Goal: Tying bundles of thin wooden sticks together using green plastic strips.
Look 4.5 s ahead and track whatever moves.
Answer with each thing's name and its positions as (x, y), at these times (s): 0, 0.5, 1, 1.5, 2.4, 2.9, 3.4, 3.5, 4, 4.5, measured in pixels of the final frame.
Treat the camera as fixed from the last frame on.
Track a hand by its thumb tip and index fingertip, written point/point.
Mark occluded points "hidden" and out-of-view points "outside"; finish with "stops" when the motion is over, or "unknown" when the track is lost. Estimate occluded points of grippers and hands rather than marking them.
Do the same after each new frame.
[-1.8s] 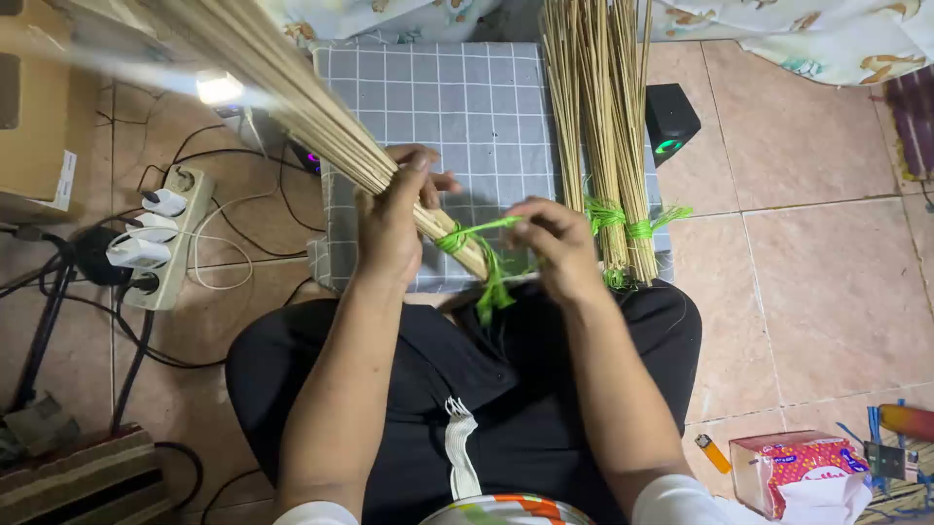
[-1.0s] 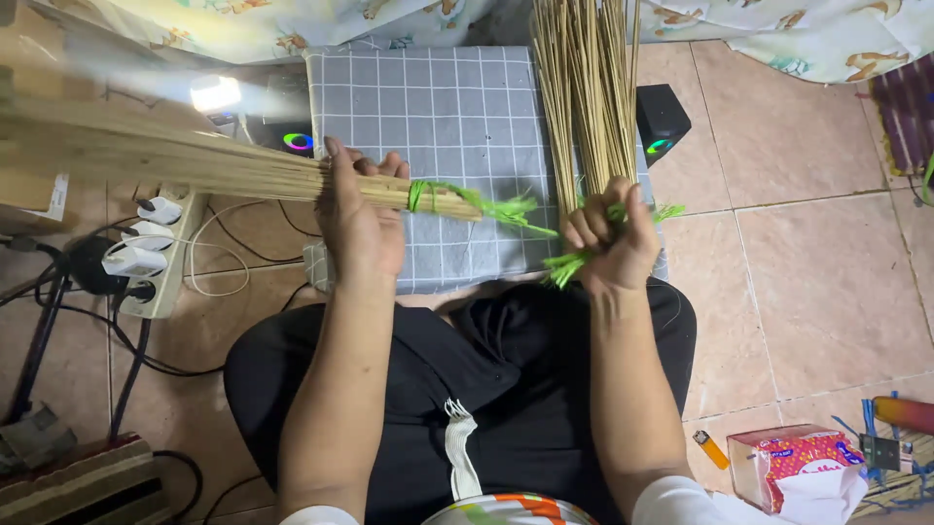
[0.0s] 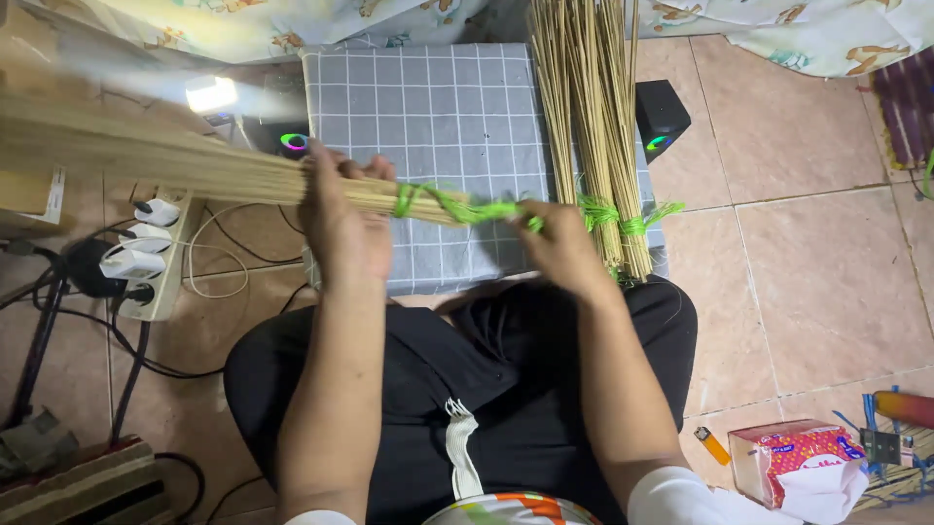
bundle of thin wooden sticks: (219, 171) (177, 210) (143, 215) (130, 191) hidden (567, 132) (573, 119) (561, 119) (560, 164) (458, 299)
green plastic strip: (474, 213) (463, 184) (574, 225) (533, 193) (552, 203) stops
left hand: (307, 143)/(337, 165) (252, 150)/(292, 166) (257, 147)/(291, 166) (317, 149)/(328, 165) (463, 171)/(453, 169) (491, 214)/(471, 184) (480, 215)/(468, 181) (485, 218)/(471, 192) (507, 263)/(487, 240) (447, 278)/(400, 226)
right hand: (518, 228)/(507, 219) (578, 187)/(550, 192) (733, 169)/(707, 153) (560, 170)/(530, 139) (534, 132)/(530, 103) (448, 180)/(469, 150) (459, 181)/(483, 108) (450, 172)/(479, 113) (470, 168)/(493, 117) (428, 205)/(482, 174)

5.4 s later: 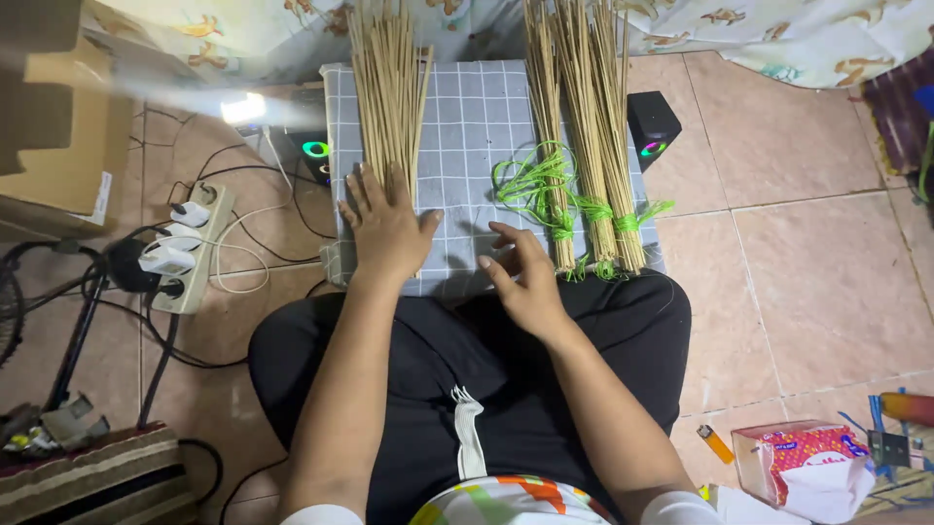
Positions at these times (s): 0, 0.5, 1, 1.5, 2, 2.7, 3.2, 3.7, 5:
bundle of thin wooden sticks: (390, 143) (378, 138) (354, 114) stops
bundle of thin wooden sticks: (613, 139) (613, 139) (619, 147) (673, 164) (459, 161) (332, 131) (344, 130) (349, 128) (328, 133)
green plastic strip: (632, 222) (632, 222) (638, 231) (708, 267) (563, 321) (434, 255) (422, 247) (413, 244) (455, 260)
left hand: (436, 214)/(395, 170) (444, 203)/(406, 163) (447, 216)/(417, 169) (456, 218)/(427, 168) (523, 256)/(539, 193) (401, 155)/(410, 131) (414, 159)/(419, 152) (413, 159)/(420, 152) (402, 150)/(369, 202)
right hand: (480, 262)/(489, 227) (620, 227)/(619, 209) (626, 244)/(657, 198) (701, 269)/(743, 219) (552, 337)/(594, 236) (465, 280)/(461, 201) (458, 262)/(458, 264) (448, 255)/(448, 256) (480, 232)/(470, 192)

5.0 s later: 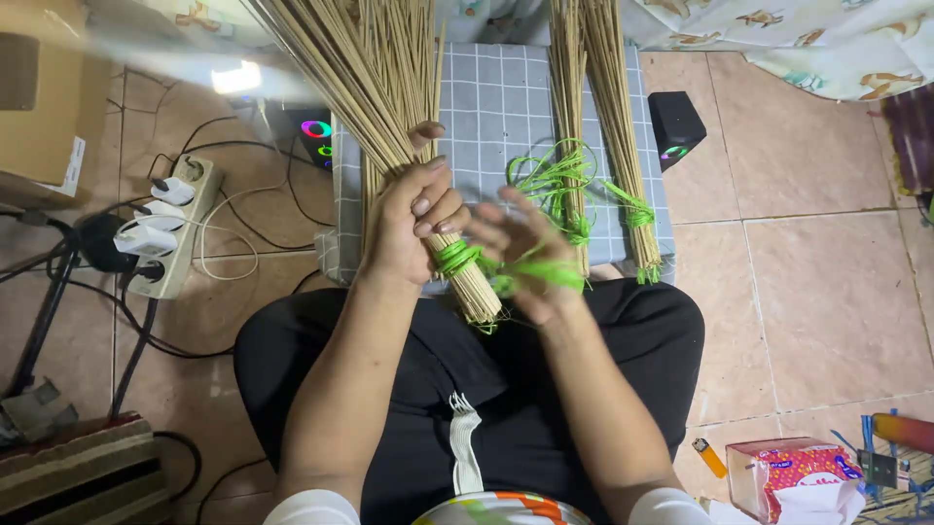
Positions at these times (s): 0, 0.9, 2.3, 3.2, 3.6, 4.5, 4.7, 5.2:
bundle of thin wooden sticks: (372, 124) (264, 130) (225, 140) (233, 135) (224, 150) (427, 131) (455, 132) (441, 128)
green plastic strip: (493, 267) (473, 238) (472, 228) (485, 231) (547, 217) (529, 174) stops
left hand: (446, 145)/(406, 200) (359, 125)/(348, 154) (331, 132)/(314, 128) (342, 132)/(330, 130) (309, 127)/(300, 137) (485, 191)/(483, 186) (492, 196)/(471, 181) (458, 181)/(433, 116)
right hand: (509, 233)/(500, 189) (593, 266)/(580, 291) (555, 242)/(549, 251) (524, 254)/(544, 188) (589, 224)/(572, 234) (451, 299)/(494, 204) (466, 278)/(487, 232) (493, 264)/(541, 213)

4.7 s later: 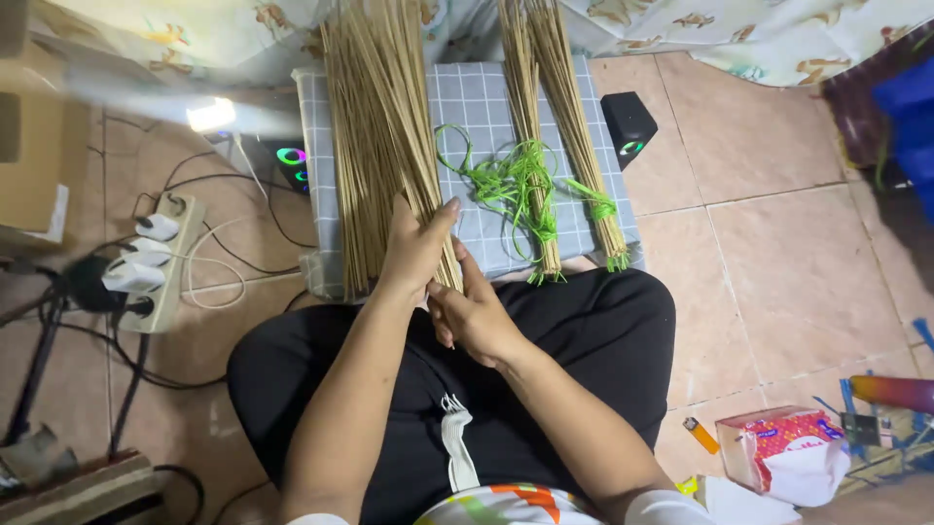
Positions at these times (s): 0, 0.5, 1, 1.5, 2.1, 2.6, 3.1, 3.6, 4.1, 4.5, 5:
bundle of thin wooden sticks: (575, 134) (575, 134) (575, 134) (575, 134) (575, 134) (571, 126) (580, 174) (285, 136) (329, 135) (333, 136) (307, 137)
green plastic strip: (600, 206) (600, 206) (600, 206) (600, 206) (600, 206) (595, 199) (654, 322) (438, 234) (424, 254) (425, 256) (412, 255)
left hand: (451, 202)/(432, 191) (420, 193)/(388, 134) (433, 178)/(395, 146) (380, 198)/(359, 153) (432, 179)/(392, 141) (456, 209)/(434, 165) (507, 223)/(493, 199) (388, 157)/(389, 149) (402, 162)/(409, 149) (409, 163)/(414, 153) (379, 155)/(384, 155)
right hand: (435, 283)/(453, 238) (461, 267)/(501, 214) (430, 264)/(450, 212) (406, 279)/(416, 224) (414, 287)/(421, 230) (580, 223)/(606, 182) (636, 341)/(653, 297) (468, 283)/(486, 188) (442, 260)/(448, 245) (441, 253)/(445, 252) (435, 268)/(434, 273)

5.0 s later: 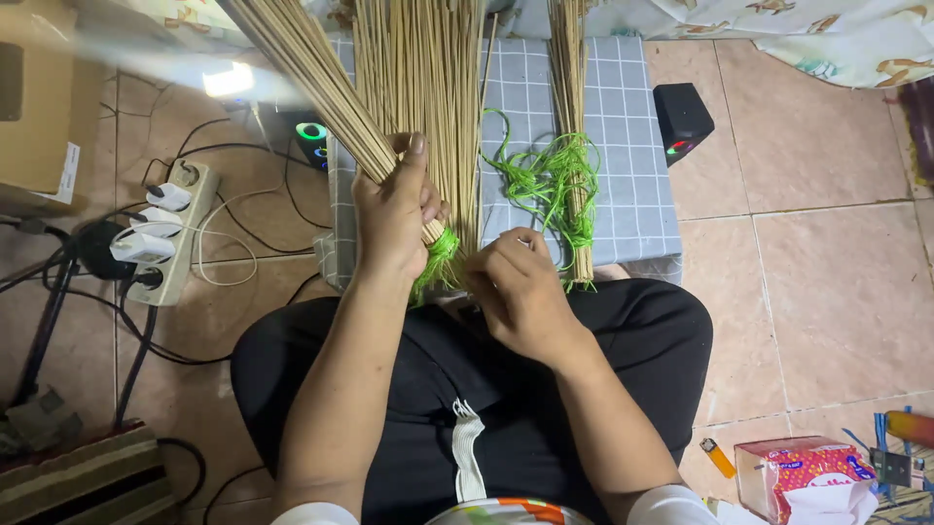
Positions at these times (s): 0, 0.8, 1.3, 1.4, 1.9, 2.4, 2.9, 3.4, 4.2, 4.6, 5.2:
bundle of thin wooden sticks: (343, 117) (414, 143) (383, 131) (349, 124) (339, 132) (368, 140) (250, 139) (229, 143) (241, 141) (218, 151) (210, 150)
green plastic strip: (441, 252) (458, 270) (475, 275) (459, 261) (492, 280) (486, 270) (457, 221) (480, 221) (440, 221) (490, 213) (660, 283)
left hand: (417, 143)/(421, 142) (460, 158)/(477, 179) (426, 148)/(446, 158) (395, 137)/(418, 146) (416, 176)/(435, 154) (449, 180)/(476, 161) (364, 142)/(358, 116) (327, 132)/(310, 133) (321, 132)/(306, 153) (296, 129)/(278, 137) (286, 127)/(271, 161)
right hand: (464, 268)/(462, 274) (488, 264)/(483, 264) (539, 287)/(518, 268) (574, 235)/(551, 234) (500, 239)/(460, 224) (500, 254)/(480, 249) (518, 281)/(522, 291) (667, 222)/(654, 244) (503, 257)/(515, 178) (624, 225)/(614, 213) (753, 202)/(726, 193)

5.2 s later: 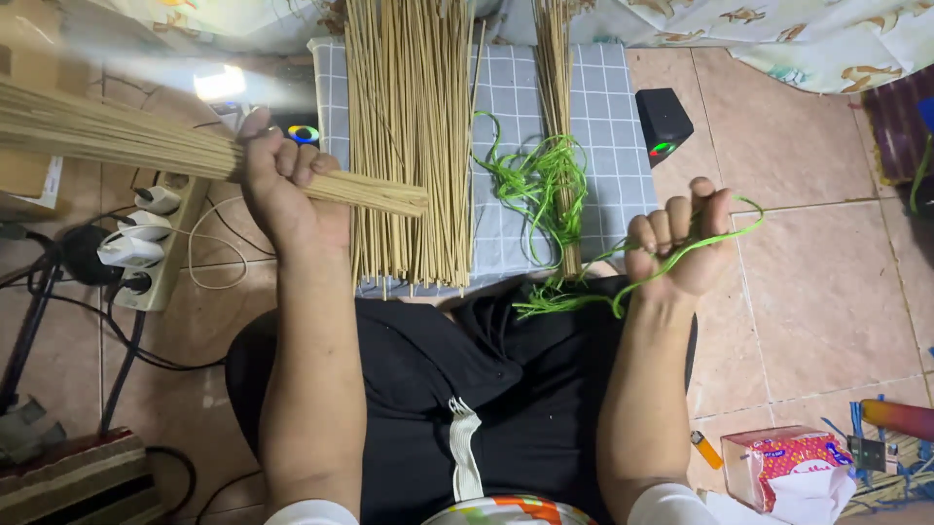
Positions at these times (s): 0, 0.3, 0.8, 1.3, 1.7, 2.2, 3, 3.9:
bundle of thin wooden sticks: (197, 153) (226, 127) (319, 103) (424, 140) (420, 149) (412, 125) hidden hidden
green plastic strip: (649, 277) (717, 197) (554, 42) (501, 74) stops
left hand: (276, 129)/(260, 162) (353, 156)/(345, 130) (415, 170)/(414, 150) (475, 196)/(470, 192) (447, 169)/(399, 138) (436, 170)/(400, 128) (463, 163)/(412, 119) (465, 142)/(431, 105)
right hand: (736, 196)/(710, 188) (803, 125)/(746, 143) (567, 40)/(605, 3) (454, 278)/(482, 204) (459, 274)/(480, 210) (490, 257)/(498, 216) (483, 261)/(478, 244) (444, 301)/(463, 232)

